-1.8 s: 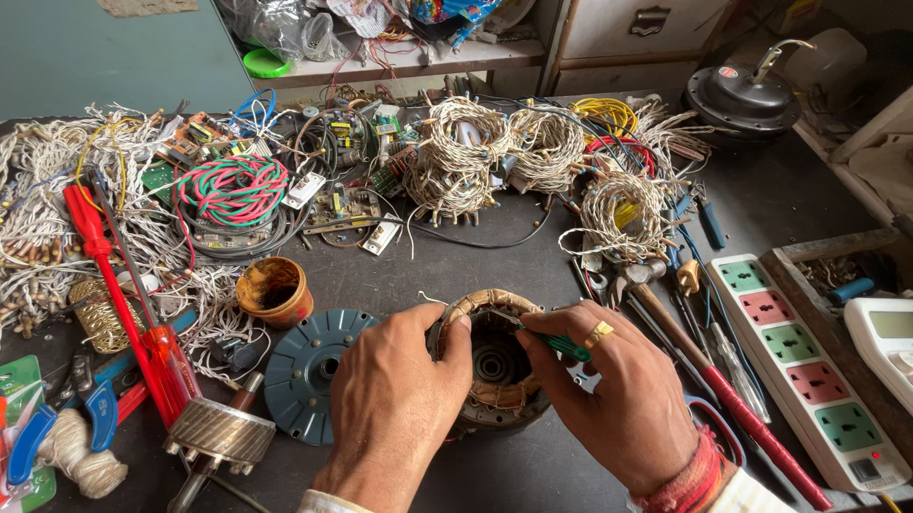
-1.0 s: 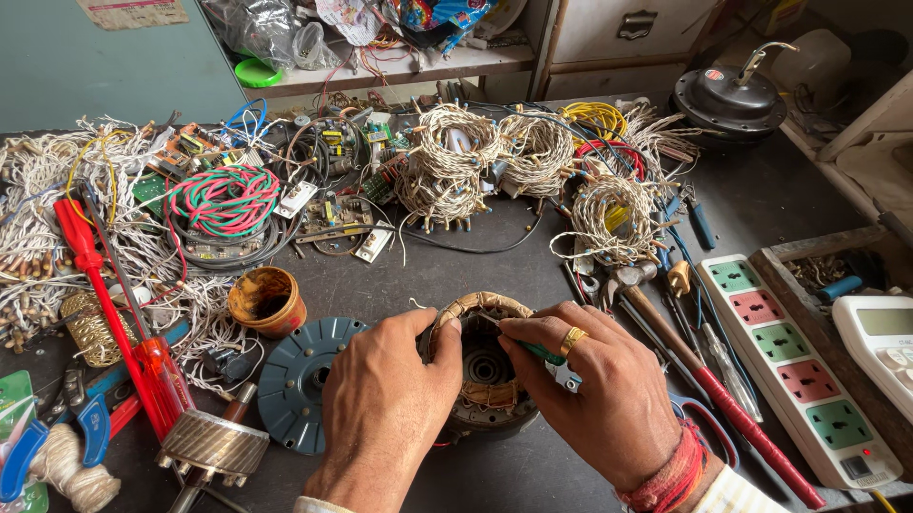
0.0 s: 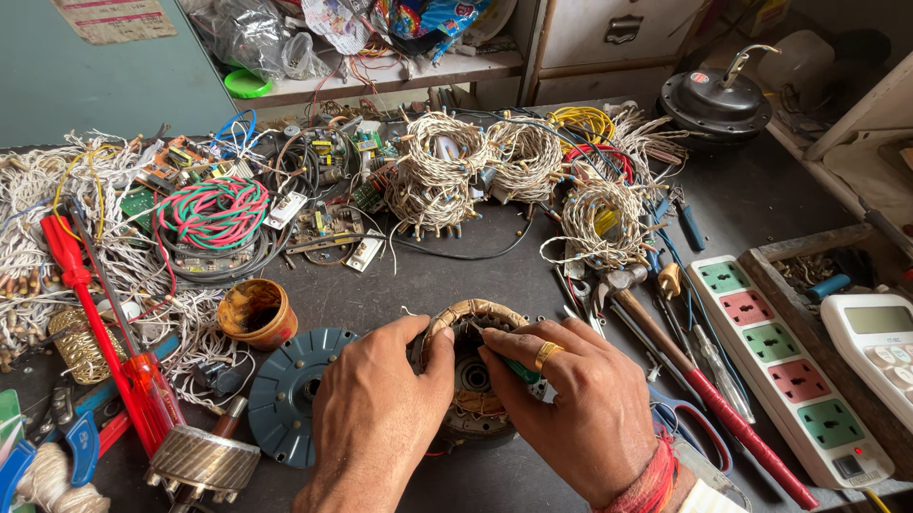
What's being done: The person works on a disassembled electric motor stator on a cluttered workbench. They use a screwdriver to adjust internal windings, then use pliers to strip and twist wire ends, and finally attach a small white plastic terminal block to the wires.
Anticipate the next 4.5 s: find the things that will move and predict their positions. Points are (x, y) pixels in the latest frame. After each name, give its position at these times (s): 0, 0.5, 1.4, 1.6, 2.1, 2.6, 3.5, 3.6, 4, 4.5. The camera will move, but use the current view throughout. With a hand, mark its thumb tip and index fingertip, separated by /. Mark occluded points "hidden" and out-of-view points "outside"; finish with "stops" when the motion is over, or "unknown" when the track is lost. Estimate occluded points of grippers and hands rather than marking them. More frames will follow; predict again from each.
electric motor stator in blue-grey housing: (476, 373) (473, 373) (473, 368) (475, 373) (472, 375) (472, 364) (461, 385) (470, 387) (476, 389) (488, 356)
small green-handled screwdriver: (516, 363) (516, 370) (516, 369) (575, 333) (570, 334) (566, 331) (563, 347) (553, 332) (535, 340) (594, 309)
left hand: (446, 338)/(422, 330) (446, 332)/(421, 323) (451, 332)/(425, 326) (442, 333)/(426, 321) (444, 337)/(440, 297) (440, 354)/(451, 322) (433, 369)/(426, 335) (436, 377)/(433, 321) (434, 371)/(431, 325) (463, 352)/(439, 292)
right hand: (491, 368)/(486, 332) (504, 386)/(488, 341) (500, 377)/(487, 336) (571, 352)/(558, 319) (579, 306)/(572, 325) (578, 311)/(579, 336) (569, 321)/(570, 339) (579, 329)/(565, 338) (567, 340)/(543, 345) (610, 284)/(580, 308)

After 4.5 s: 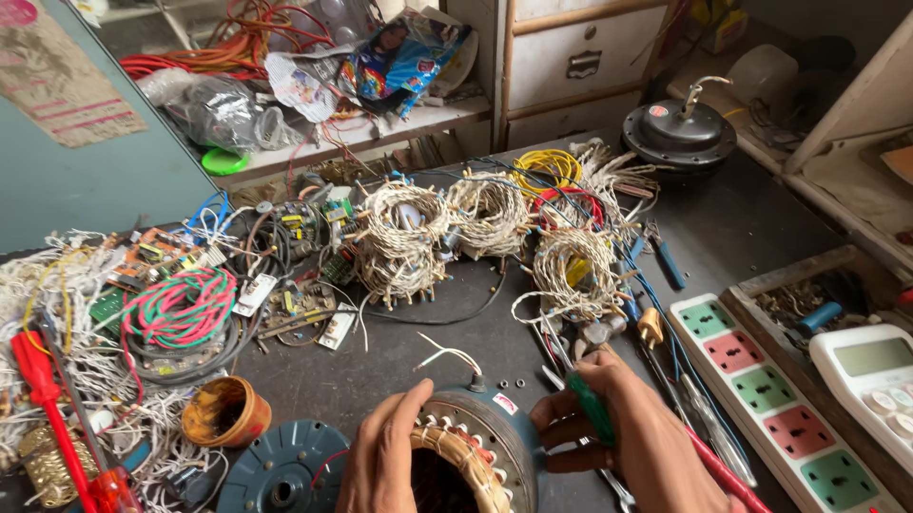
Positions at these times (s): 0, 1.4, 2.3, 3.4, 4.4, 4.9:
electric motor stator in blue-grey housing: (468, 456) (469, 458) (467, 457) (463, 470) (459, 479) (460, 479)
small green-handled screwdriver: (579, 390) (547, 449) (540, 448) (530, 451) (558, 403) (586, 379)
left hand: (440, 455)/(413, 388) (449, 461)/(415, 410) (455, 469)/(414, 408) (469, 508)/(414, 392) outside/(413, 391) outside/(416, 392)
right hand: (591, 364)/(566, 388) (560, 462)/(534, 434) (549, 467)/(530, 437) (551, 480)/(524, 439) (572, 431)/(576, 387) (571, 379)/(551, 369)

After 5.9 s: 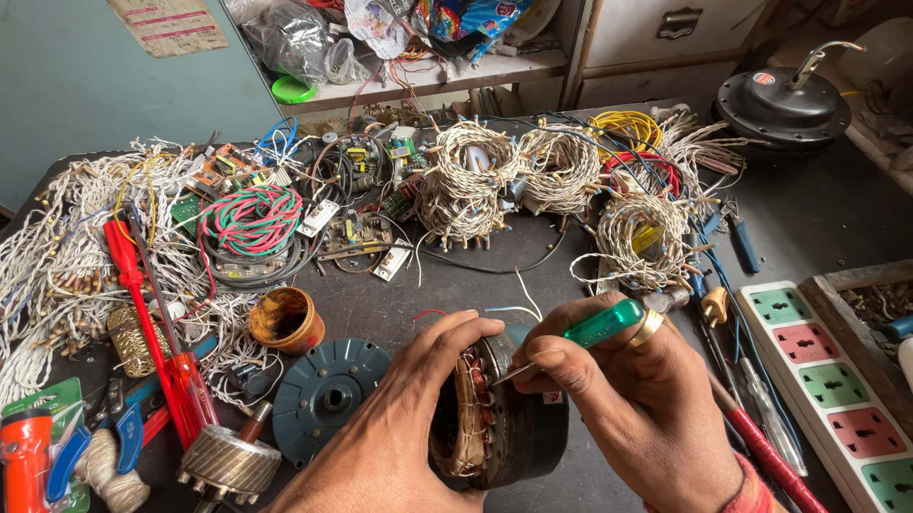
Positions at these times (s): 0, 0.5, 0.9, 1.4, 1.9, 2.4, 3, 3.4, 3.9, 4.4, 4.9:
electric motor stator in blue-grey housing: (499, 406) (502, 405) (503, 405) (502, 404) (502, 405) (504, 406) (508, 412) (510, 413) (514, 416) stops
small green-handled screwdriver: (571, 342) (570, 340) (565, 348) (565, 347) (566, 348) (563, 352) (565, 343) (566, 345) (569, 340) (592, 322) (576, 335)
left hand: (481, 500)/(493, 322) (480, 495)/(492, 321) (478, 493)/(496, 323) (480, 491)/(494, 322) (480, 499)/(494, 321) (481, 500)/(500, 324) (497, 502)/(508, 324) (488, 502)/(508, 326) stops
right hand: (553, 352)/(543, 330) (555, 351)/(542, 330) (539, 370)/(534, 351) (538, 367)/(530, 350) (545, 361)/(536, 345) (532, 374)/(529, 353) (539, 364)/(536, 349) (543, 363)/(537, 350) (546, 360)/(537, 346) (580, 316)/(562, 318) (562, 350)/(549, 334)

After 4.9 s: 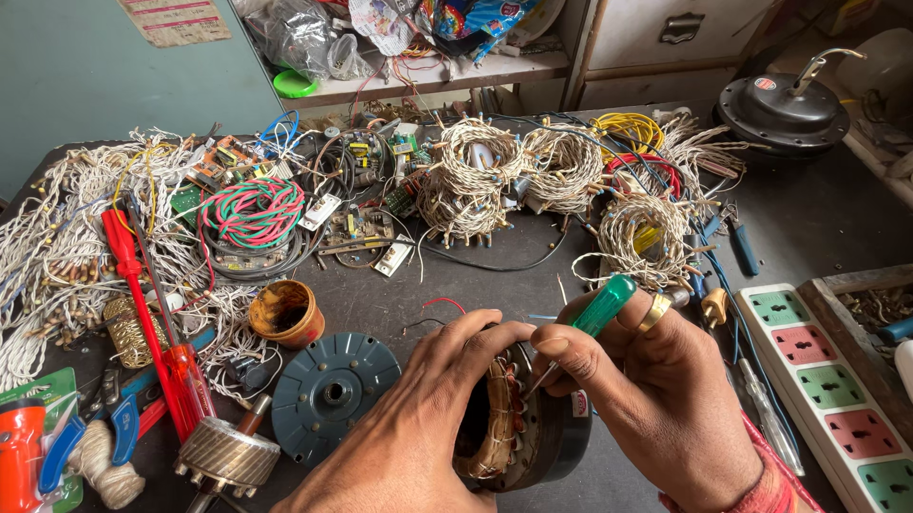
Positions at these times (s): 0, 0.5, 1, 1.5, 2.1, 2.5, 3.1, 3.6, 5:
electric motor stator in blue-grey housing: (522, 409) (524, 406) (523, 403) (523, 404) (524, 402) (523, 403) (523, 400) (518, 402) (490, 421)
small green-handled screwdriver: (581, 332) (639, 284) (651, 332) (649, 433) (652, 430) (644, 429) (610, 433) (663, 440) hidden
left hand: (497, 506)/(519, 327) (499, 503)/(516, 322) (518, 499)/(509, 312) (518, 496)/(509, 311) (518, 489)/(516, 313) (515, 492)/(510, 313) (519, 482)/(506, 308) (518, 487)/(499, 309) outside/(479, 309)
right hand: (568, 347)/(553, 331) (640, 272)/(616, 274) (682, 350)/(672, 340) (623, 445)/(621, 413) (623, 425)/(631, 408) (626, 423)/(619, 400) (596, 431)/(581, 403) (637, 444)/(608, 404) (546, 376)/(540, 381)

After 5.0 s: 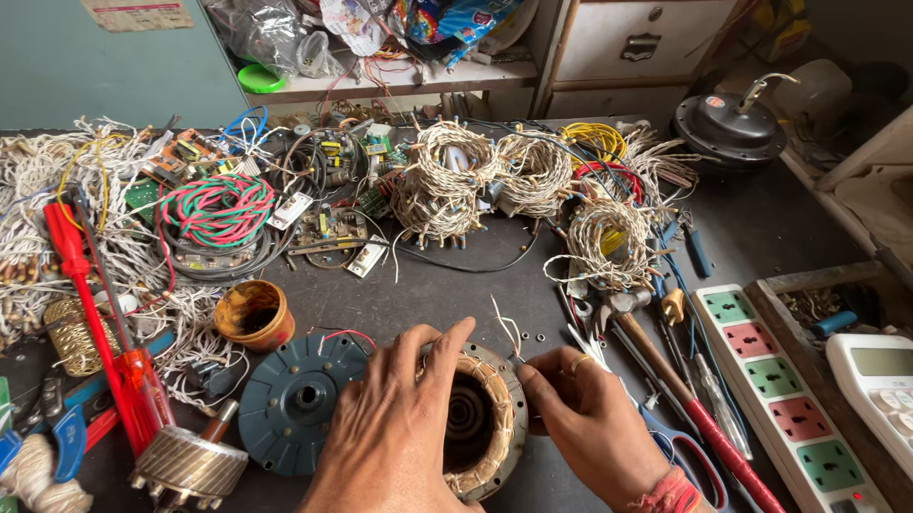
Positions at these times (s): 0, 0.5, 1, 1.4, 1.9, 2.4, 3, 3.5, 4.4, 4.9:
left hand: (474, 511)/(457, 309) (470, 506)/(449, 322) (469, 503)/(451, 324) (466, 505)/(447, 324) (505, 493)/(452, 315) (512, 433)/(480, 337) (509, 397)/(495, 352) (514, 374)/(512, 372) (510, 385)/(503, 365) (513, 390)/(511, 366)
right hand: (520, 374)/(514, 381) (531, 398)/(520, 372) (530, 377)/(525, 392) (545, 378)/(524, 373) (531, 373)/(522, 381) (544, 375)/(529, 382) (536, 380)/(524, 384) (533, 374)/(525, 378) (537, 388)/(530, 352) (532, 384)/(533, 357)

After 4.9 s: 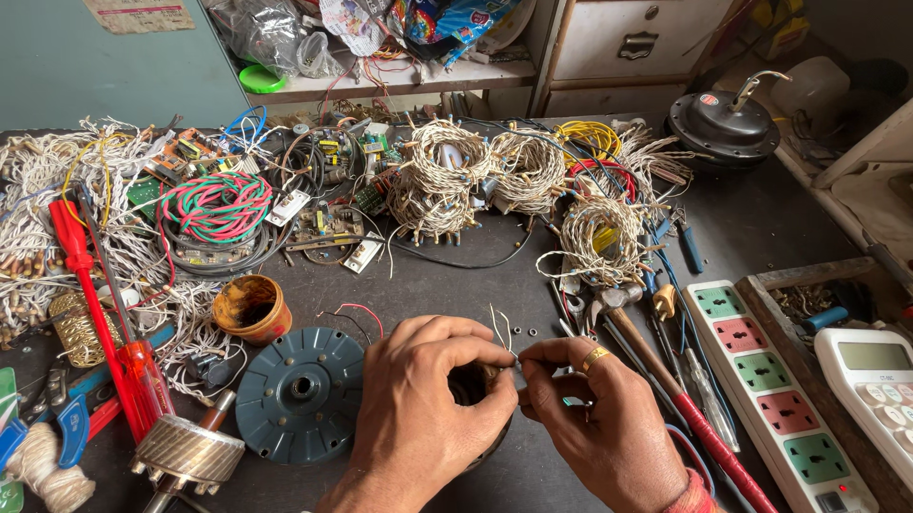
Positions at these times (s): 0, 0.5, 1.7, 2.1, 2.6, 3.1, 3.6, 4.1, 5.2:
electric motor stator in blue-grey housing: (459, 396) (460, 397) (457, 400) (478, 386) (542, 373) (484, 356) (451, 370) (360, 336) (419, 333)
left hand: (506, 381)/(504, 359) (508, 376)/(505, 360) (500, 383)/(493, 351) (532, 405)/(493, 318) (598, 445)/(545, 288) (446, 344)/(428, 287) (405, 357)/(390, 307) (341, 418)/(327, 256) (404, 401)/(364, 243)
right hand: (525, 376)/(527, 350) (526, 367)/(522, 360) (723, 363)/(747, 366) (671, 395)/(691, 386) (611, 365)/(623, 346) (559, 326)/(562, 295) (528, 364)/(519, 312) (437, 297)/(429, 300) (628, 361)/(649, 352)

